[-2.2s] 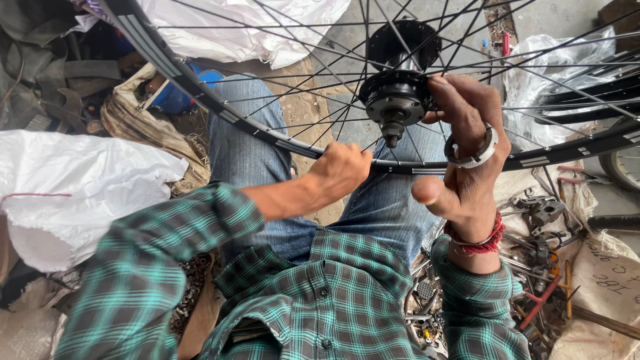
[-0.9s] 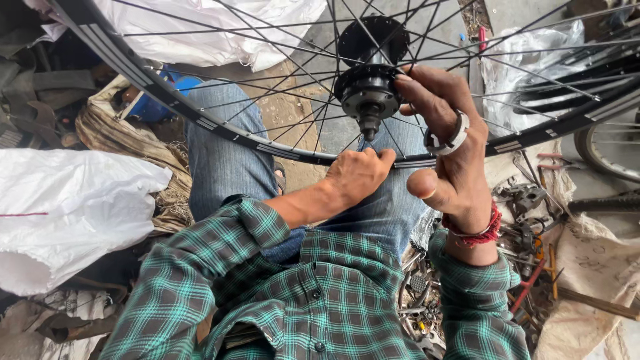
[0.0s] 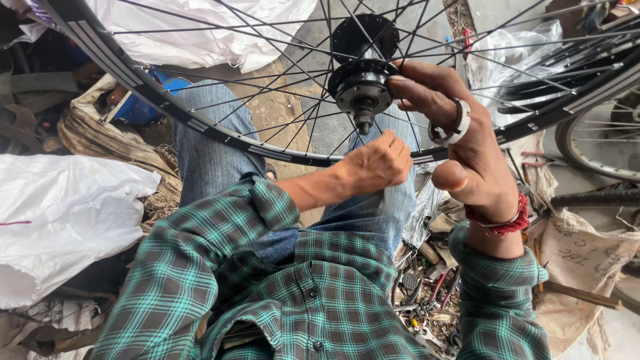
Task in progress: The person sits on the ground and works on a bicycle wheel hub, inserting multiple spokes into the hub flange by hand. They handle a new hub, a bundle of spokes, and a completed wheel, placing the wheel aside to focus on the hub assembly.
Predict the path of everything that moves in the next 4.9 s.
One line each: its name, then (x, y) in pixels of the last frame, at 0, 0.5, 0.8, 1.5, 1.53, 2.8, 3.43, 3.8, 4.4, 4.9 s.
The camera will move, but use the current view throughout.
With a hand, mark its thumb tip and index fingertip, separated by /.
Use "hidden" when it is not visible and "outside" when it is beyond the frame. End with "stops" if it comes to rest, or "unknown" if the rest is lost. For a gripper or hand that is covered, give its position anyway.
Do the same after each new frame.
black spoked bicycle wheel: (363, 62) (370, 57) (363, 59) (366, 64) (367, 64) (356, 88) (368, 80) (364, 78) (359, 76) (376, 79)
silver ring spoke wrench: (451, 123) (462, 118) (459, 113) (466, 125) (466, 125) (435, 166) (441, 157) (441, 157) (432, 155) (428, 159)
left hand: (398, 156)/(386, 159) (401, 157)/(389, 161) (416, 172)/(423, 161) (430, 164)/(443, 147) (430, 164)/(442, 148) (411, 176)/(413, 171) (454, 186)/(463, 179) (470, 169)/(481, 160) (472, 169)/(489, 157) (508, 165)/(529, 158)
right hand: (454, 177)/(400, 87) (472, 180)/(405, 81) (478, 172)/(401, 78) (466, 185)/(400, 81) (464, 185)/(401, 81) (394, 197)/(388, 113) (394, 185)/(401, 106) (392, 187)/(399, 105) (378, 181)/(394, 102) (378, 189)/(389, 108)

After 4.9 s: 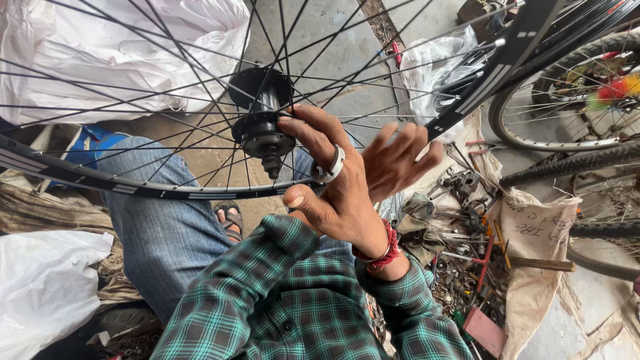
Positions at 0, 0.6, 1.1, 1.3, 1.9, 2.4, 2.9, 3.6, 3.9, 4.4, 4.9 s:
black spoked bicycle wheel: (263, 108) (264, 115) (263, 119) (258, 119) (266, 123) (261, 124) (264, 123) (254, 129) (247, 129) (260, 155) (251, 99)
silver ring spoke wrench: (329, 166) (328, 172) (327, 176) (324, 179) (331, 186) (329, 189) (326, 185) (313, 194) (308, 188) (342, 216) hidden
left hand: (425, 152)/(435, 142) (426, 145)/(428, 136) (428, 160)/(435, 152) (438, 133)/(445, 126) (450, 143)/(448, 137) (493, 143)/(476, 128) (475, 120)/(465, 117) (491, 110)/(479, 104) (490, 93)/(473, 95) (307, 286)/(301, 279) (150, 144)/(164, 152)
right hand: (285, 203)/(289, 128) (283, 207)/(290, 131) (283, 210)/(285, 130) (280, 215)/(285, 134) (288, 220)/(287, 140) (279, 232)/(285, 152) (269, 229)/(290, 142) (249, 224)/(274, 143) (237, 217)/(266, 137) (270, 214)/(295, 167) (294, 81)/(282, 65)

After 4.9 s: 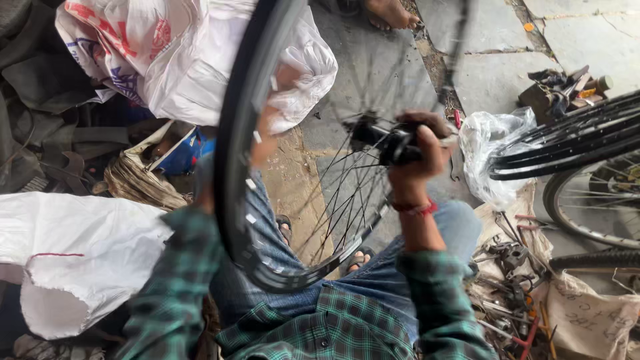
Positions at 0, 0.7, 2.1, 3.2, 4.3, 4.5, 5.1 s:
black spoked bicycle wheel: (380, 138) (341, 151) (355, 149) stops
left hand: (276, 152)/(278, 160) (337, 121)/(330, 134) (346, 154)/(325, 145) (337, 136)/(328, 143) stops
right hand: (425, 132)/(415, 118) (362, 143)/(355, 137) (356, 157)/(370, 150) (377, 149)/(373, 152) stops

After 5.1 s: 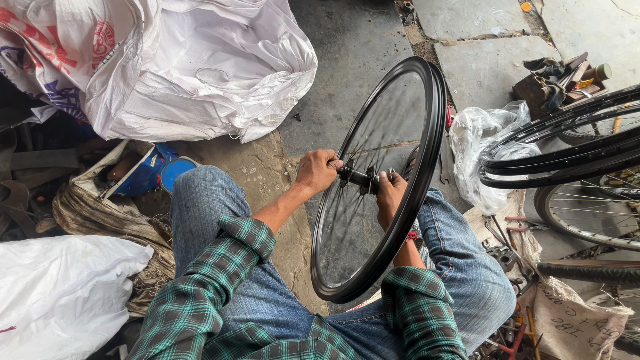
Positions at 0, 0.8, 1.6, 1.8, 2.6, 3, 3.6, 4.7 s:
left hand: (342, 162)/(333, 170) (341, 162)/(333, 170) (341, 162)/(332, 171) (341, 162)/(332, 171) (342, 162)/(333, 171) (342, 162)/(333, 172) (345, 162)/(335, 169) (356, 168)/(355, 156)
right hand: (382, 172)/(377, 176) (382, 172)/(377, 176) (382, 171)/(377, 174) (382, 172)/(378, 177) (382, 172)/(378, 176) (383, 172)/(378, 174) (382, 172)/(378, 172) (372, 172)/(365, 182)

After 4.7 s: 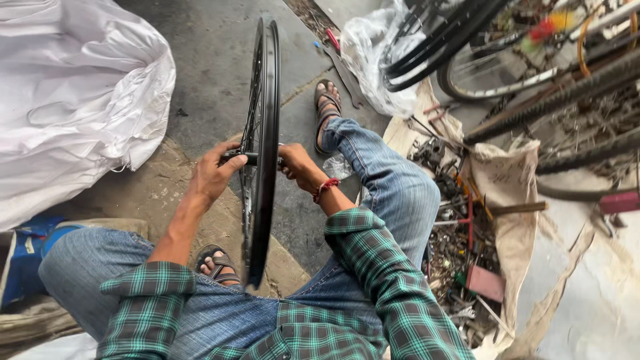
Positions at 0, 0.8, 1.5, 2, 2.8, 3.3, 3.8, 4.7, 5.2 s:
black spoked bicycle wheel: (259, 159) (356, 116) (638, 236) outside outside outside outside hidden hidden
left hand: (245, 157)/(241, 145) (164, 131)/(161, 128) (175, 150)/(170, 142) (182, 149)/(174, 144) (212, 150)/(203, 146) (231, 151)/(225, 143) (227, 154)/(221, 147) (198, 162)/(185, 150) outside
right hand: (271, 148)/(272, 161) (362, 108)/(352, 114) (633, 246)/(598, 243) outside/(609, 209) (538, 214)/(536, 217) (397, 180)/(402, 180) (393, 169)/(403, 164) (332, 226)/(332, 221) (311, 115)/(312, 108)

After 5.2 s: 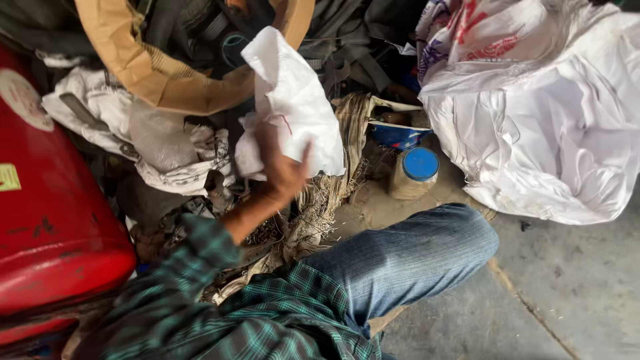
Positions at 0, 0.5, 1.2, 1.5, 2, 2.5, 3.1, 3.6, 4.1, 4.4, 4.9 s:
small white woven sack: (292, 110) (243, 139) (212, 138) (231, 149) (232, 141) (245, 142) (247, 142) (233, 146) stops
black hub in clear plastic wrapper: hidden hidden hidden hidden hidden hidden hidden (210, 140) (411, 200) (461, 240) (471, 237)
left hand: (320, 140)/(306, 119) (292, 189)/(294, 196) (217, 139)/(198, 105) (193, 153)/(177, 126) (257, 154)/(267, 153) (257, 146)/(252, 138) (273, 172)/(270, 164) (213, 154)/(195, 124) (366, 202)/(398, 171) (439, 203)/(459, 208) (455, 222)/(463, 220)
right hand: (546, 324)/(556, 325) (514, 257)/(520, 247) (332, 169)/(327, 143) (265, 126)/(271, 104) (290, 133)/(263, 101) (297, 135)/(273, 103) (302, 136)/(282, 110) (292, 144)/(296, 106) (448, 207)/(443, 189) (502, 249)/(488, 241) (492, 263)/(506, 263)

